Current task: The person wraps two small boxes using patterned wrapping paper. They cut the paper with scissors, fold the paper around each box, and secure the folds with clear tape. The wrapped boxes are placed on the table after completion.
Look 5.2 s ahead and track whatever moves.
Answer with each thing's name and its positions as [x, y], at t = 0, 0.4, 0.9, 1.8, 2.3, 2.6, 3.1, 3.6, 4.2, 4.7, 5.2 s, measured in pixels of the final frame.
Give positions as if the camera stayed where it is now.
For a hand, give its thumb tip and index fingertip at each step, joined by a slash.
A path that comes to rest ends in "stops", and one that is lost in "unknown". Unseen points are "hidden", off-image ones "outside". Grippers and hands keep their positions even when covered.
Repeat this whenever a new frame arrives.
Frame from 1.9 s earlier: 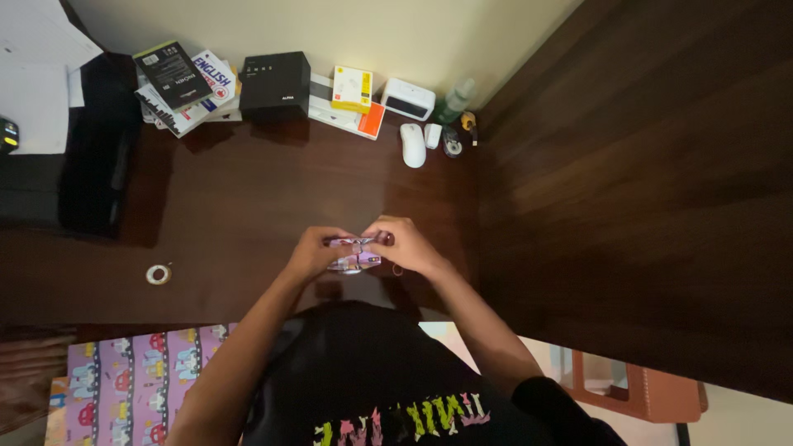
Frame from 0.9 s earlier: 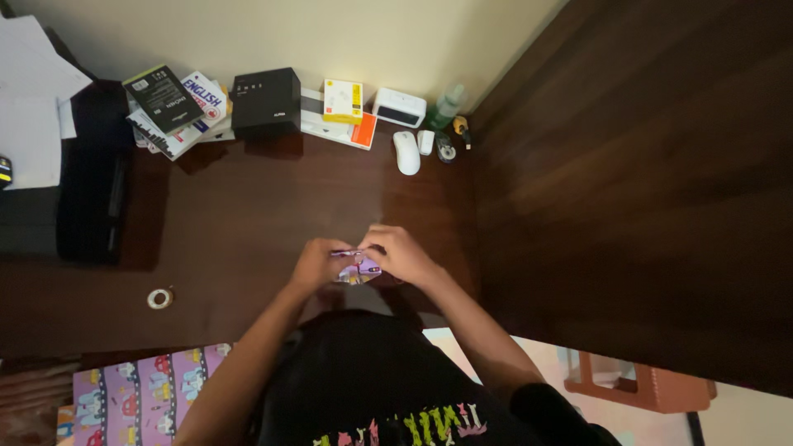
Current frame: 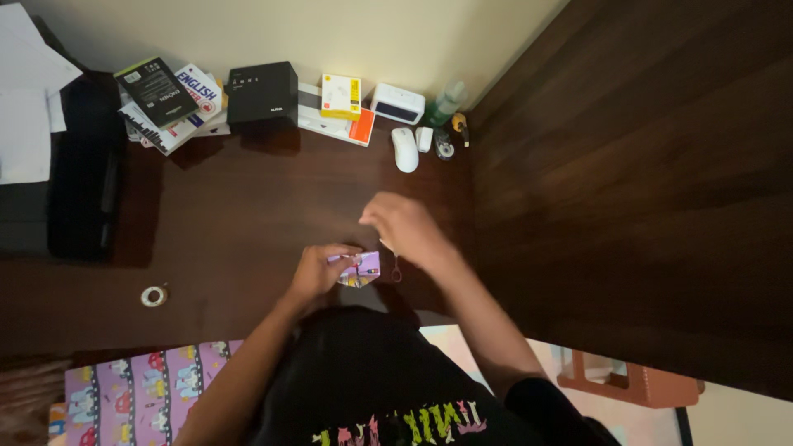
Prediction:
left hand: [353, 261]/[359, 251] [357, 259]/[357, 254] [357, 260]/[359, 255] [359, 263]/[361, 253] [356, 264]/[359, 257] [352, 259]/[356, 254] [354, 255]/[353, 252] [333, 254]/[339, 248] [310, 243]/[313, 240] [318, 255]/[321, 252] [335, 288]/[327, 260]
right hand: [369, 221]/[371, 220] [371, 246]/[371, 246] [364, 257]/[365, 244] [366, 235]/[368, 230] [362, 254]/[363, 248] [356, 270]/[357, 255] [353, 260]/[356, 257] [350, 258]/[353, 255] stops

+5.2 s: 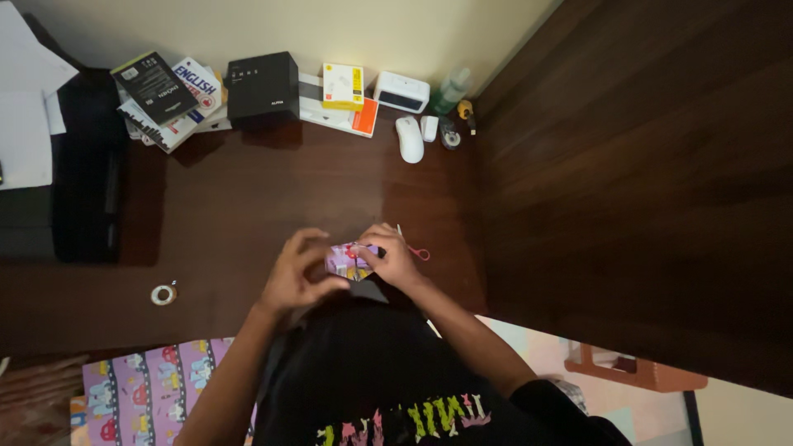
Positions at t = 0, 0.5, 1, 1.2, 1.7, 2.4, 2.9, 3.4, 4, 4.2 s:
left hand: [341, 286]/[332, 257] [348, 281]/[356, 259] [350, 266]/[351, 258] [348, 262]/[350, 256] [347, 259]/[341, 263] [344, 251]/[344, 243] [345, 253]/[346, 242] [353, 274]/[352, 250] [352, 273]/[354, 253] [352, 276]/[355, 255]
right hand: [356, 253]/[358, 247] [381, 257]/[382, 244] [358, 263]/[357, 258] [357, 260]/[359, 257] [357, 257]/[363, 258] [355, 247]/[357, 240] [360, 247]/[357, 243] [362, 256]/[357, 251] [370, 273]/[368, 250] [365, 271]/[358, 246]

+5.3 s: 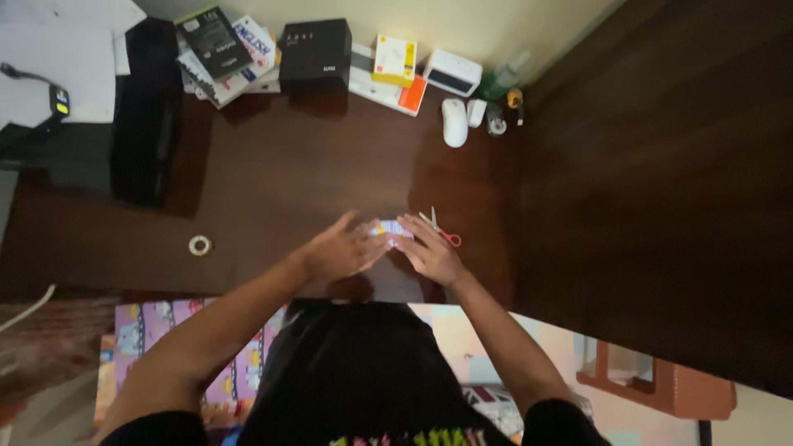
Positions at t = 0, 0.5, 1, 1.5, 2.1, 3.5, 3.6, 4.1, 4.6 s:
small box wrapped in purple patterned paper: [389, 233] [382, 235] [384, 239] [365, 239] [369, 238] [373, 243] [369, 247] [366, 260] [370, 259]
left hand: [366, 260]/[386, 245] [383, 243]/[377, 234] [367, 259]/[380, 250] [373, 254]/[369, 225] [364, 254]/[369, 242] [367, 230]/[369, 213] [367, 231]/[368, 214] [364, 243]/[364, 225] [368, 298]/[362, 224]
right hand: [401, 244]/[392, 234] [394, 248]/[393, 241] [391, 251]/[390, 243] [373, 254]/[372, 248] [380, 227]/[380, 229] [388, 227]/[378, 210] [381, 227]/[371, 210] [379, 248]/[369, 228] [378, 255]/[370, 233]

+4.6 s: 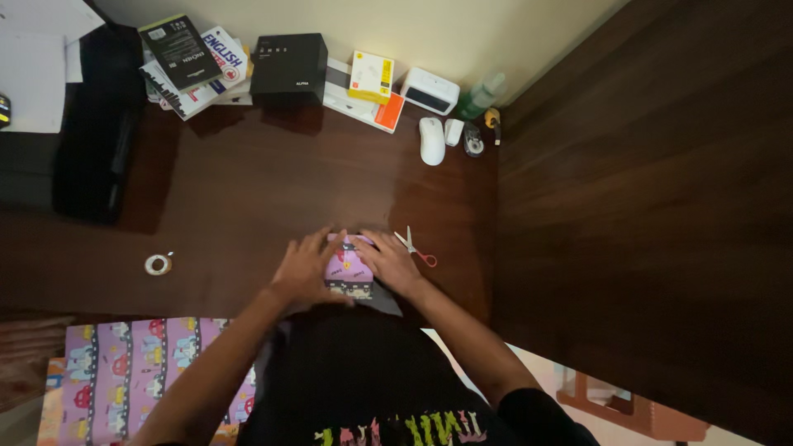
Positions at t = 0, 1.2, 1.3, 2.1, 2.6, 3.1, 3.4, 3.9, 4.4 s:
small box wrapped in purple patterned paper: [349, 265] [346, 225] [346, 224] [332, 221] [332, 228] [328, 230] [340, 223] [345, 225] [347, 224]
roll of clear tape: [157, 264] [157, 264] [157, 264] [157, 264] [157, 264] [157, 264] [157, 264] [182, 253] [341, 270]
left hand: [348, 304]/[342, 230] [368, 254]/[358, 204] [363, 255]/[361, 208] [337, 259]/[358, 213] [336, 264]/[347, 202] [262, 234]/[234, 198] [177, 265]/[136, 246] [200, 247]/[192, 240] [336, 269]/[341, 260]
right hand: [358, 261]/[350, 239] [378, 269]/[358, 248] [374, 262]/[360, 249] [344, 253]/[347, 250] [340, 259]/[350, 234] [331, 263]/[346, 198] [336, 253]/[362, 195] [342, 252]/[369, 195] [344, 253]/[374, 198]

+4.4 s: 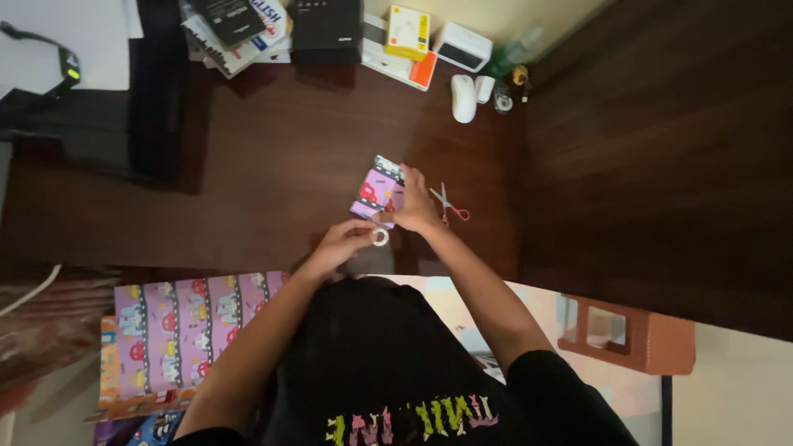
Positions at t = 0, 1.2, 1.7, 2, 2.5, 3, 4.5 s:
roll of clear tape: [379, 235] [363, 238] [366, 238] [364, 237] [364, 234] [364, 233] [357, 239]
left hand: [371, 234]/[374, 227] [367, 225]/[367, 232] [369, 221]/[367, 231] [366, 218]/[364, 229] [361, 214]/[367, 227] [371, 225]/[369, 231] [364, 237]/[364, 236]
right hand: [377, 219]/[406, 165] [372, 225]/[403, 166] [380, 219]/[400, 165] [382, 224]/[401, 169] [375, 225]/[409, 170] [374, 223]/[411, 168] [412, 210]/[437, 176]

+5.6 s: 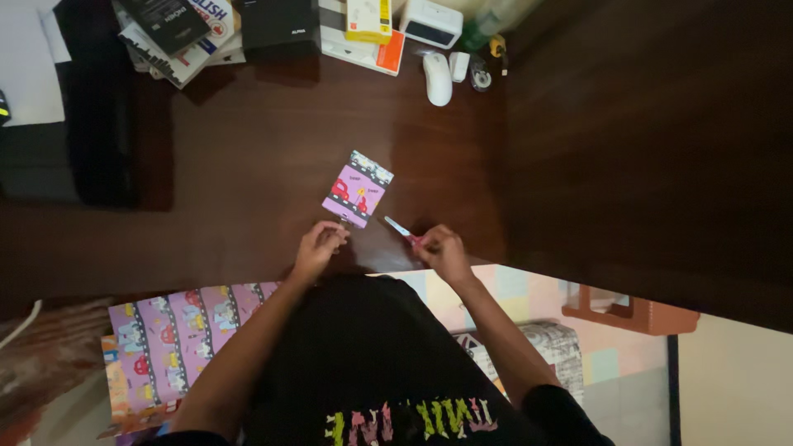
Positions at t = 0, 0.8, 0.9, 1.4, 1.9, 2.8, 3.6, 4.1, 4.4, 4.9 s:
small box wrapped in purple patterned paper: [358, 190] [358, 190] [358, 190] [358, 190] [358, 190] [358, 190] [358, 190] [358, 190] [358, 190] [359, 165]
roll of clear tape: [337, 237] [335, 238] [335, 239] [297, 241] [282, 236] [137, 243] [119, 255] stops
red-handled scissors: [410, 237] [359, 239] [358, 238] [419, 234] [429, 212] stops
left hand: [339, 238]/[341, 232] [337, 233]/[340, 231] [336, 232]/[340, 232] [300, 244]/[300, 234] [288, 237]/[289, 226] [124, 246]/[107, 241] [109, 253]/[87, 260] [115, 256]/[89, 274] [154, 234]/[107, 238] [344, 159]/[332, 166]
right hand: [414, 251]/[421, 245] [366, 247]/[368, 251] [368, 250]/[369, 252] [418, 252]/[427, 238] [311, 242]/[310, 214] [143, 232]/[143, 228] [147, 223]/[146, 219] [187, 244]/[172, 210] [235, 216]/[221, 186] [351, 195]/[376, 153]

